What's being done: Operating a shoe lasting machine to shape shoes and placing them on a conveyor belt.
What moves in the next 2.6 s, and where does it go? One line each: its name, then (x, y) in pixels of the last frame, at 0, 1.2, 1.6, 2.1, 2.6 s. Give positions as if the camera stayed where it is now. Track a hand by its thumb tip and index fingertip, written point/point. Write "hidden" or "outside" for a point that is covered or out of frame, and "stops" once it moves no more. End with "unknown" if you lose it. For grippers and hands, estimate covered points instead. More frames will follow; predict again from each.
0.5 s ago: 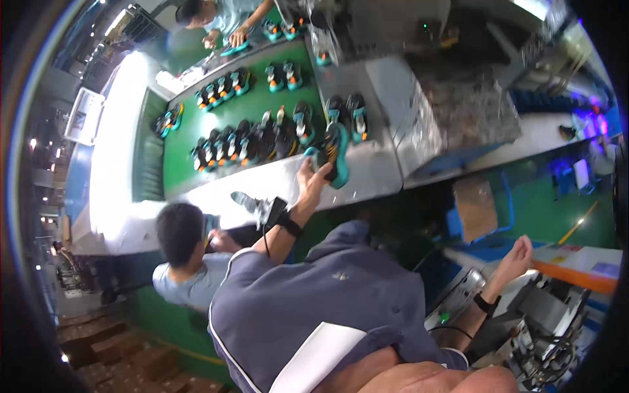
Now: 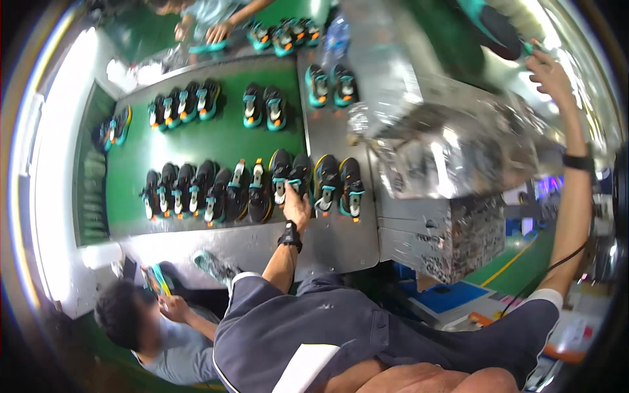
black and teal sneaker: (299, 177) (399, 333) hidden hidden hidden
black and teal sneaker: (494, 29) (430, 333) outside outside outside
left hand: (305, 195)/(286, 181) (437, 298)/(439, 323) outside outside outside
right hand: (526, 57)/(532, 58) (455, 351)/(478, 341) outside outside outside

